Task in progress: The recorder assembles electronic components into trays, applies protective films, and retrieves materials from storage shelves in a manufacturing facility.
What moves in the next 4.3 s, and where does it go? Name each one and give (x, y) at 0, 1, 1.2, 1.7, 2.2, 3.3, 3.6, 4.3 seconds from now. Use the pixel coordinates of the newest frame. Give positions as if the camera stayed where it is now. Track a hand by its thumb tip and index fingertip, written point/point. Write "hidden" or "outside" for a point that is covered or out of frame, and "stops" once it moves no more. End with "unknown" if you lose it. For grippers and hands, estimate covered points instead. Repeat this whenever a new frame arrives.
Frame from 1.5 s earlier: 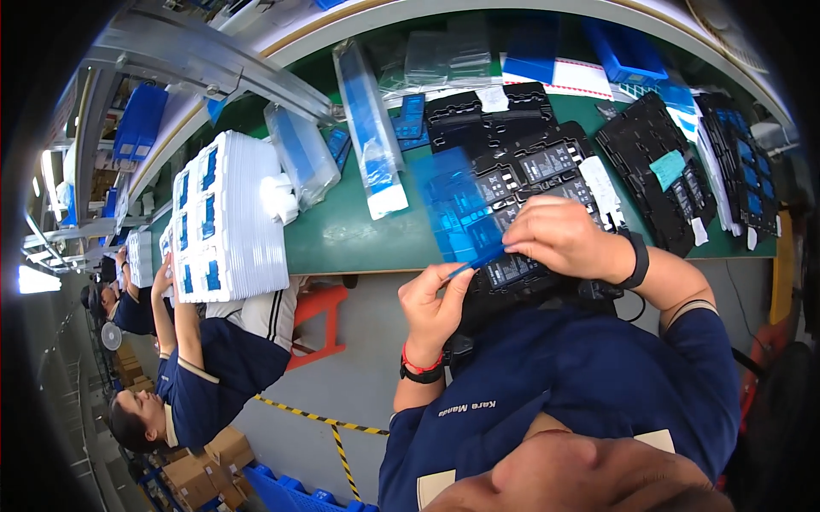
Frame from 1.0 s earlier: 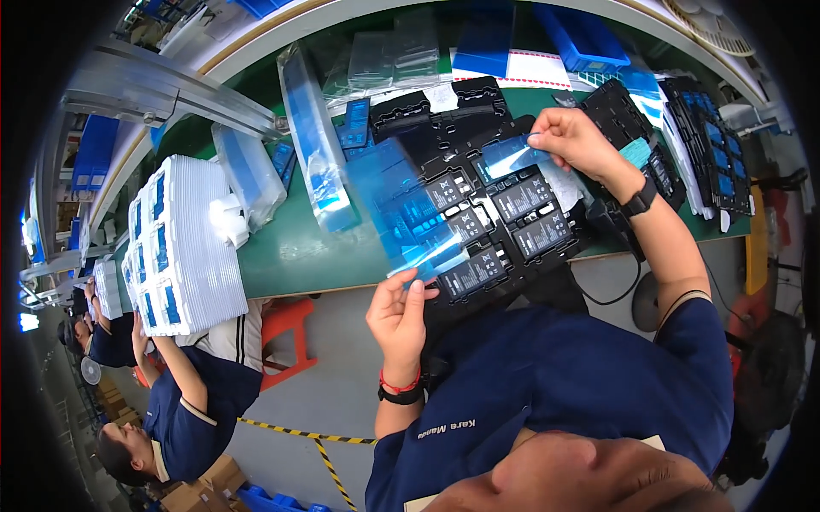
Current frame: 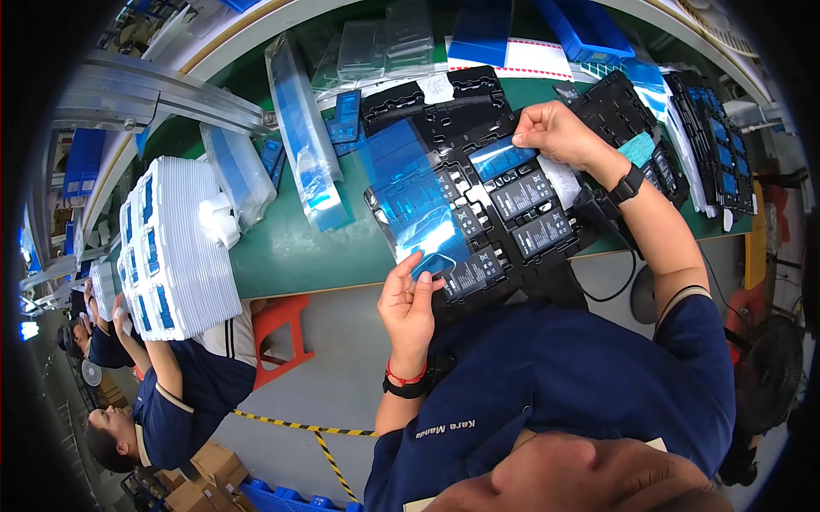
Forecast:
clear film backing sheet: (413, 202) (416, 211) (430, 229) (451, 249) (438, 259) (444, 258) (458, 271) (442, 270)
blue protective film: hidden hidden hidden (493, 293) (521, 194) (515, 196) (522, 194) (522, 194)
blue protective film: hidden hidden hidden hidden hidden hidden (464, 300) (551, 240)
left hand: (428, 274)/(417, 252) (430, 278)/(410, 251) (450, 287)/(400, 246) (478, 304)/(458, 293) (443, 291)/(448, 277) (443, 292)/(417, 255) (451, 300)/(449, 286) (433, 296)/(437, 284)
right hand: (512, 139)/(523, 142) (501, 199)/(500, 158) (488, 268)/(481, 246) (531, 279)/(529, 270) (536, 180)/(547, 186) (533, 191)/(543, 166) (497, 293)/(492, 277) (555, 224)/(564, 226)

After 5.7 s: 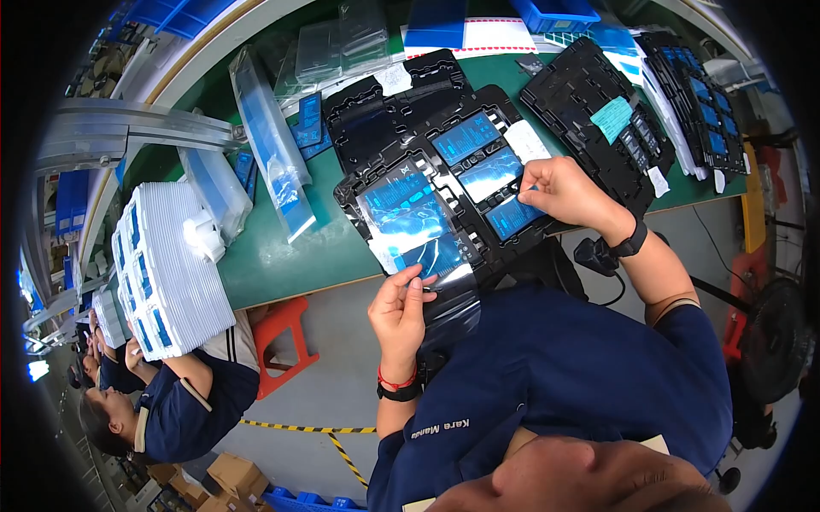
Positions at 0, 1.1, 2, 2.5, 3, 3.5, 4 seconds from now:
clear film backing sheet: (425, 256) (408, 286) (357, 290) (357, 290) (373, 293) (403, 309) (389, 323)
blue protective film: (515, 214) (457, 257) stops
blue protective film: hidden (418, 287) (399, 185) (398, 185) (390, 188) stops
blue protective film: hidden hidden hidden hidden hidden (398, 300) (422, 218)
left hand: (417, 282)/(419, 269) (411, 301)/(402, 303) (350, 315)/(344, 303) (352, 313)/(336, 295) (375, 312)/(335, 282) (390, 309)/(390, 305) (343, 325)/(334, 309)
right hand: (524, 199)/(532, 197) (442, 271)/(437, 262) (408, 168)/(422, 167) (411, 173)/(427, 168) (409, 285)/(372, 251) (433, 284)/(425, 278) (437, 197)/(448, 198)

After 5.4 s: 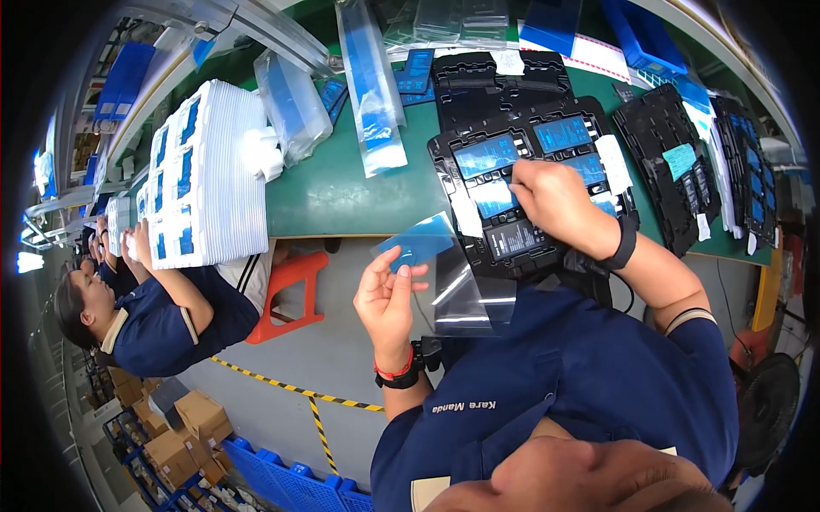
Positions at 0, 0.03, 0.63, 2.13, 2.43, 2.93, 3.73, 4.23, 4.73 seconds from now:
clear film backing sheet: (455, 282) (455, 282) (454, 283) (490, 294) (491, 288) (475, 327) (476, 322) (482, 318) (483, 319)
blue protective film: (416, 243) (416, 243) (416, 244) (477, 261) (500, 242) (497, 281) (521, 239) stops
left hand: (404, 267)/(396, 248) (404, 267)/(396, 248) (405, 268)/(397, 249) (469, 274)/(463, 237) (468, 276)/(464, 239) (485, 253)/(498, 236) (477, 266)/(467, 233) (482, 260)/(478, 232) (482, 261)/(477, 231)
right hand: (520, 190)/(526, 186) (520, 191)/(526, 186) (517, 181)/(528, 184) (495, 271)/(489, 257) (513, 240)/(512, 241) (523, 291)/(522, 258) (549, 226)/(555, 227) (541, 222)/(547, 224) (538, 222)/(545, 225)

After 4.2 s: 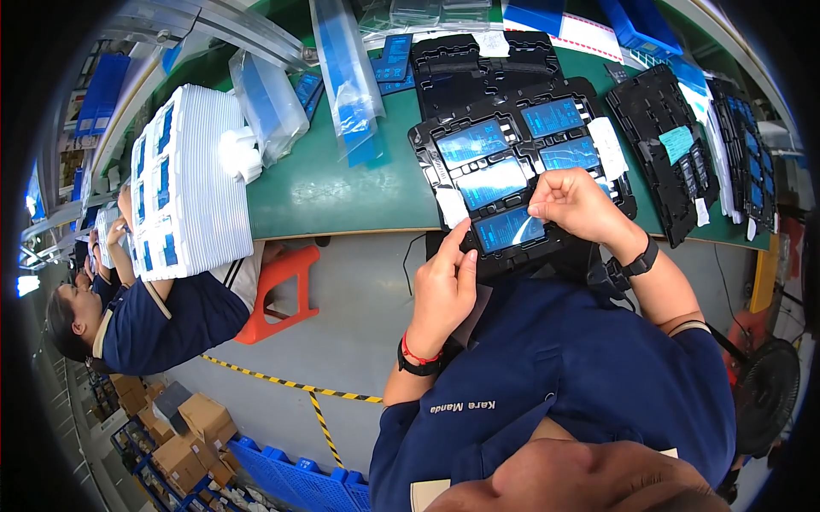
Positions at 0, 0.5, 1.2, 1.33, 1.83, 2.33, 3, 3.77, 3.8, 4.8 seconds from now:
clear film backing sheet: (473, 314) (474, 314) (442, 317) (446, 312) hidden hidden hidden hidden hidden hidden
blue protective film: (552, 118) (552, 118) (552, 118) (552, 118) (561, 130) (715, 149) (759, 158) (753, 140) (753, 140) hidden
blue protective film: (569, 155) (569, 155) (569, 155) (569, 155) (579, 177) (715, 192) (761, 193) (758, 179) (759, 180) hidden
blue protective film: (585, 201) (585, 201) (585, 201) (585, 201) (592, 227) (704, 238) (752, 206) (755, 196) (755, 196) hidden
blue protective film: (470, 143) (470, 143) (470, 143) (470, 143) (474, 145) (660, 103) hidden hidden hidden hidden
blue protective film: (491, 183) (491, 183) (491, 183) (491, 183) (486, 191) (653, 145) hidden hidden hidden hidden
blue protective film: (509, 229) (508, 229) (498, 232) (498, 232) (488, 242) (625, 186) hidden hidden hidden hidden
black tray of six batteries: (528, 172) (528, 172) (528, 172) (528, 171) (533, 184) (674, 170) (752, 178) (750, 163) stops
left hand: (471, 252)/(466, 223) (471, 254)/(464, 223) (449, 259)/(435, 238) (451, 257)/(438, 236) (443, 268)/(454, 241) (523, 210)/(542, 190) (525, 213)/(538, 199) (525, 219)/(537, 208) (525, 220)/(537, 209) (500, 197)/(507, 192)
right hand: (531, 211)/(537, 212) (528, 210)/(536, 213) (525, 211)/(545, 176) (576, 179)/(603, 164) (611, 175)/(609, 160) (726, 225)/(725, 197) (757, 228)/(759, 227) (761, 217)/(761, 216) (761, 216)/(761, 215) (726, 255)/(731, 257)

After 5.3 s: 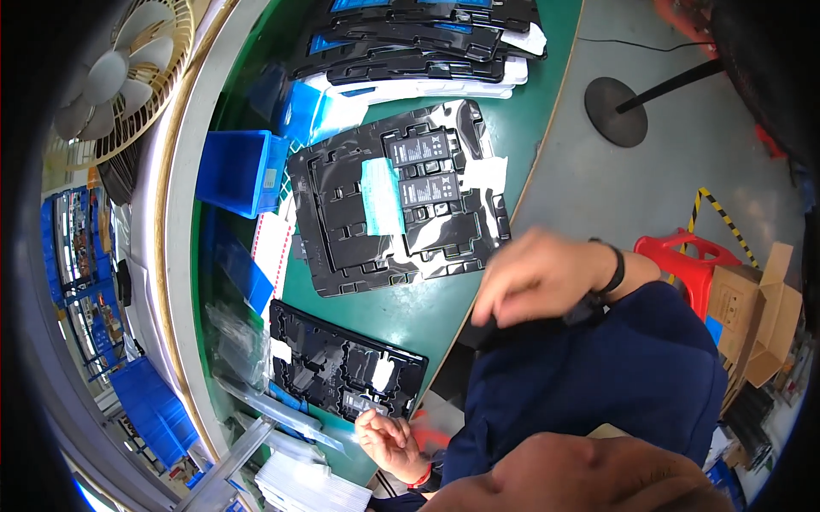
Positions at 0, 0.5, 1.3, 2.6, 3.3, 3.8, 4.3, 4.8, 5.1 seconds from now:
black tray with one battery: (346, 366) (346, 366) (346, 366) (351, 369) (347, 391) (311, 327) (321, 352) (329, 362) (325, 359)
left hand: (367, 429)/(370, 410) (429, 431)/(438, 391) (382, 423)/(377, 418) (401, 418)/(393, 414) (384, 456)/(371, 439) (421, 415)/(418, 406) stops
right hand: (505, 316)/(486, 312) (466, 400)/(461, 390) (512, 163)/(515, 167) (493, 326)/(481, 316) (409, 362)/(378, 379) (380, 342)/(337, 360) (383, 352)/(342, 373) (380, 357)/(349, 376) (387, 351)/(350, 371)

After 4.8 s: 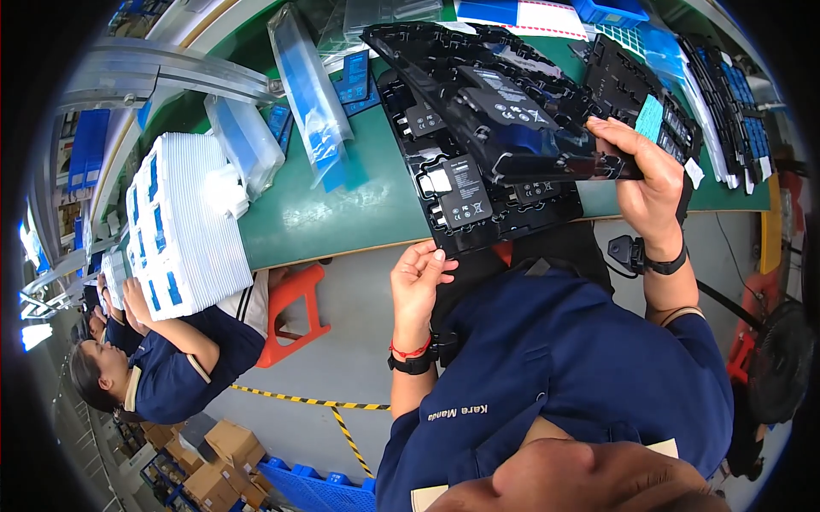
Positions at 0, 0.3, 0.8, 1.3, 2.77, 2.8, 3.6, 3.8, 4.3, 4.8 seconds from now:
black tray with one battery: (502, 102) (503, 97) (471, 140) (473, 138) stops
long clear bag of blue films: (309, 95) (309, 95) (309, 95) (309, 95) (294, 100) (288, 106) (301, 94) (305, 91) (279, 137) (302, 193)
wide clear bag of blue films: (246, 143) (246, 143) (246, 143) (246, 143) (240, 125) (237, 131) (243, 124) (234, 126) (202, 197) (319, 249)
left hand: (439, 252)/(440, 242) (440, 252)/(440, 242) (424, 245)/(438, 244) (443, 248)/(443, 241) (265, 121)/(228, 139) (265, 125)/(228, 144) (239, 120)/(244, 122) (233, 136)/(231, 133) (197, 214)/(212, 187) (329, 272)/(317, 231)
right hand: (623, 155)/(602, 128) (630, 160)/(607, 129) (533, 239)/(535, 203) (538, 239)/(536, 202) (317, 128)/(332, 91) (310, 132)/(327, 93) (307, 99)/(322, 89) (299, 96)/(314, 93) (255, 114)/(268, 95) (312, 218)/(304, 188)

